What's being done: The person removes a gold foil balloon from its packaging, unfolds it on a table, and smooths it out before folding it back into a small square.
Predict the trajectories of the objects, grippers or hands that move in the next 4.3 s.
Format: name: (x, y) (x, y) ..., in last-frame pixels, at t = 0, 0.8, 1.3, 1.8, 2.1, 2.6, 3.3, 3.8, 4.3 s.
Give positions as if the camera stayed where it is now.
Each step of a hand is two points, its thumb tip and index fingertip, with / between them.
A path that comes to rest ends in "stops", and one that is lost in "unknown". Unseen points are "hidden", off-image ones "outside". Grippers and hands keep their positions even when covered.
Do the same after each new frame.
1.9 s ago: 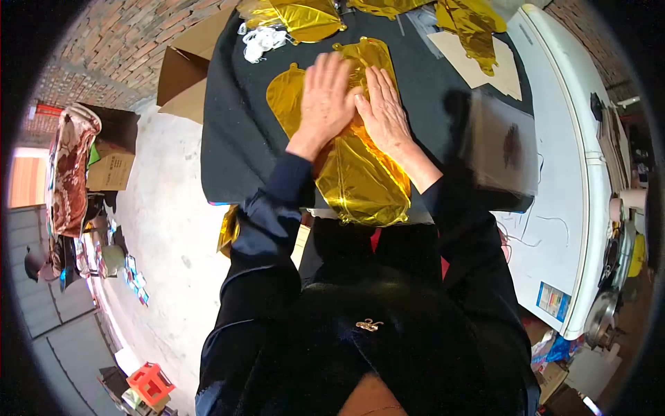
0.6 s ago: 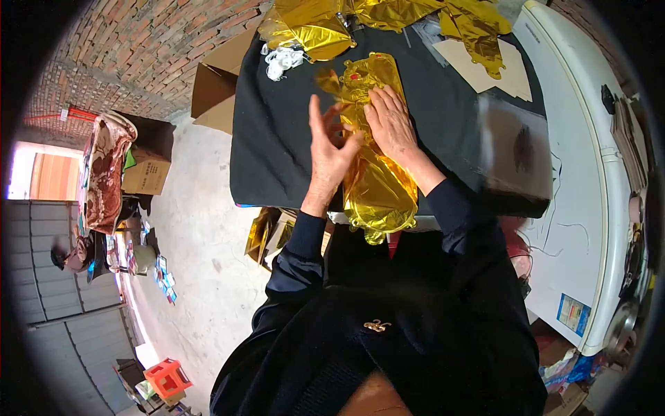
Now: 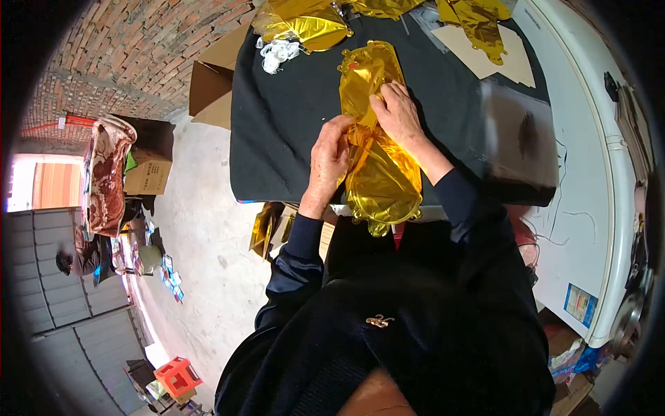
left hand: (342, 141)/(351, 120) (358, 195)/(348, 195) (372, 203)/(371, 185) (343, 126)/(337, 134) (349, 119)/(339, 126) (371, 151)/(358, 119) (381, 135)/(367, 103) (388, 142)/(378, 109) (389, 143)/(377, 109)
right hand: (371, 96)/(381, 94) (378, 95)/(384, 94) (377, 95)/(385, 94) (378, 93)/(387, 92) (378, 93)/(387, 92) (380, 95)/(387, 93) (377, 95)/(386, 90) (385, 95)/(391, 85) (396, 93)/(402, 67)

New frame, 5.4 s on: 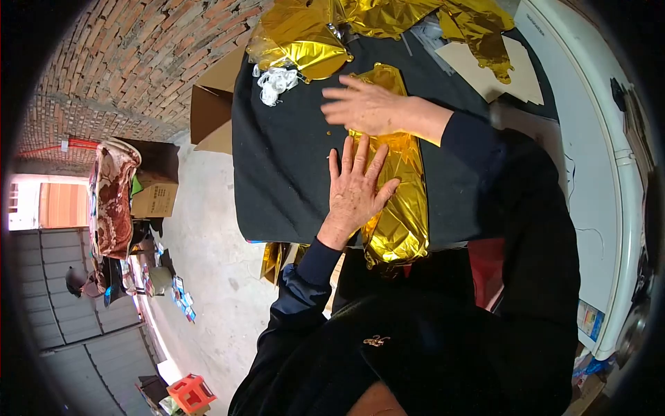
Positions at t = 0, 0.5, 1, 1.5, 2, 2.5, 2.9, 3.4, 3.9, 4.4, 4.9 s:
gold foil balloon: (391, 164) (391, 167) (395, 175) (406, 187) (392, 187) (391, 184) (389, 185) (401, 186) (399, 191) (397, 189) (392, 189)
left hand: (397, 181)/(384, 145) (394, 189)/(391, 151) (380, 189)/(398, 141) (379, 173)/(392, 149) (375, 172)/(389, 147) (382, 154)/(377, 124) (381, 153)/(380, 123) (383, 154)/(385, 123) (384, 145)/(395, 116) (383, 182)/(396, 143) (382, 252)/(393, 211)
right hand: (350, 126)/(328, 116) (372, 124)/(363, 120) (419, 140)/(419, 131) (443, 184)/(452, 171) (393, 199)/(392, 152) (391, 200)/(395, 151) (389, 198)/(398, 150) (439, 250)/(452, 199) (459, 252)/(445, 215) (450, 236)/(428, 211) (444, 239)/(427, 214)

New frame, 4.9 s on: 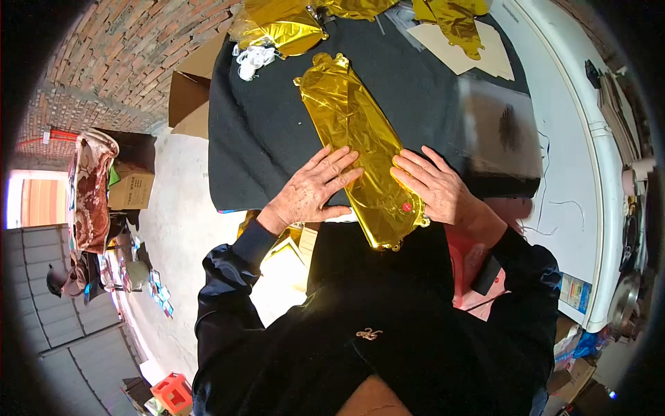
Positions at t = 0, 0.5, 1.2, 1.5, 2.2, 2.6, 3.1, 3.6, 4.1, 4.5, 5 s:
gold foil balloon: (362, 148) (359, 147) (358, 146) (358, 146) (357, 143) (359, 150) (359, 156) (350, 131) stops
left hand: (353, 212)/(363, 169) (352, 205)/(359, 167) (355, 204)/(364, 167) (359, 208)/(374, 168) (355, 207)/(375, 170) (352, 200)/(374, 171) (347, 211)/(371, 185) (348, 202)/(349, 178) (338, 182)/(331, 178) (340, 184)/(329, 175) (336, 193)/(330, 181)
right hand: (417, 198)/(397, 171) (425, 190)/(399, 154) (372, 115)/(360, 89) (368, 116)/(360, 89) (349, 92)/(349, 65) (405, 127)/(388, 97) (408, 198)/(393, 178) (391, 166)/(393, 164) (385, 156)/(401, 161) (383, 154)/(400, 159) (385, 154)/(397, 158)

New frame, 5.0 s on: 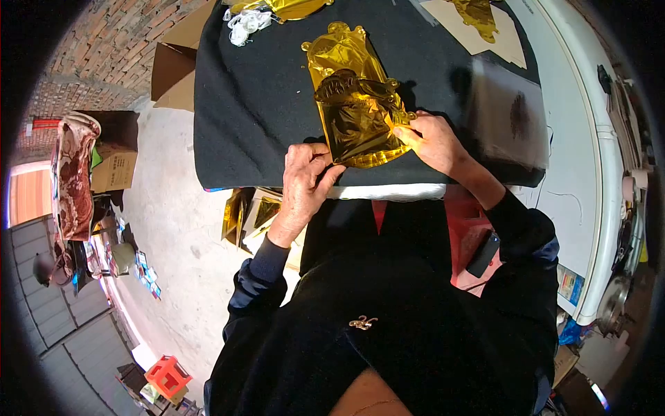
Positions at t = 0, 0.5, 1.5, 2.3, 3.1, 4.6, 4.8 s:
gold foil balloon: (355, 102) (351, 100) (355, 99) (352, 98) (352, 92) (386, 116) (387, 115)
left hand: (339, 170)/(332, 157) (339, 162)/(329, 165) (334, 153)/(331, 160) (333, 149)/(318, 156) (385, 140)/(365, 97) (357, 161)/(385, 128) (354, 164)/(383, 130)
right hand: (394, 130)/(405, 135) (392, 130)/(406, 132) (404, 135)/(413, 137) (400, 138)/(407, 135) (399, 136)/(407, 134) (355, 81)/(369, 75) (360, 84)/(367, 78)

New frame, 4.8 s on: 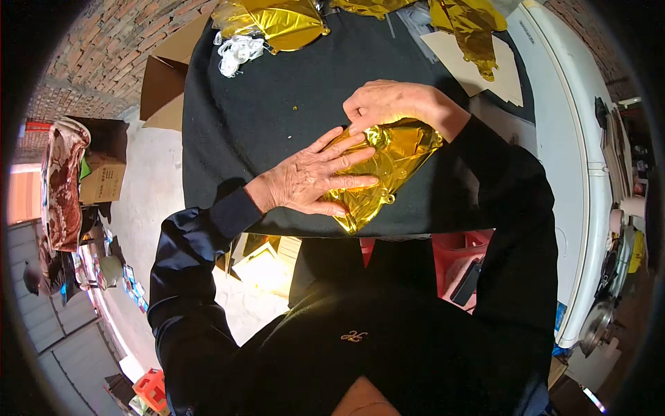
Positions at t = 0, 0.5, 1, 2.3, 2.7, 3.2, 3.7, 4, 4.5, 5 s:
gold foil balloon: (380, 167) (380, 167) (377, 146) (373, 163) (372, 164) (368, 183) (365, 190) (358, 156) stops
left hand: (345, 218)/(375, 183) (346, 217)/(375, 175) (345, 142)/(351, 105) (378, 159)/(378, 116) (377, 159)/(380, 120) (376, 178)/(388, 140) (373, 193)/(389, 152) (360, 179)/(384, 155) (356, 157)/(381, 136) (315, 170)/(321, 152)
right hand: (355, 132)/(362, 123) (356, 131)/(363, 128) (392, 118)/(392, 129) (395, 130)/(382, 112) (407, 151)/(399, 137) (417, 239)/(409, 200) (400, 214)/(388, 194) (396, 184)/(396, 178) (391, 161)/(394, 162) (388, 159)/(395, 162)

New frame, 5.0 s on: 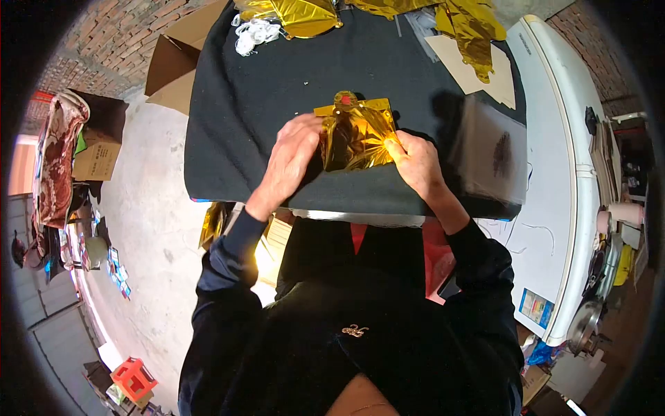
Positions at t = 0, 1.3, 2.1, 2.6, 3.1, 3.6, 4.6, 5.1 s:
left hand: (320, 141)/(326, 127) (377, 182)/(372, 133) unknown
right hand: (387, 140)/(393, 145) (386, 141)/(396, 147) (396, 152)/(404, 157) (395, 153)/(402, 152) (356, 167)/(365, 120) stops

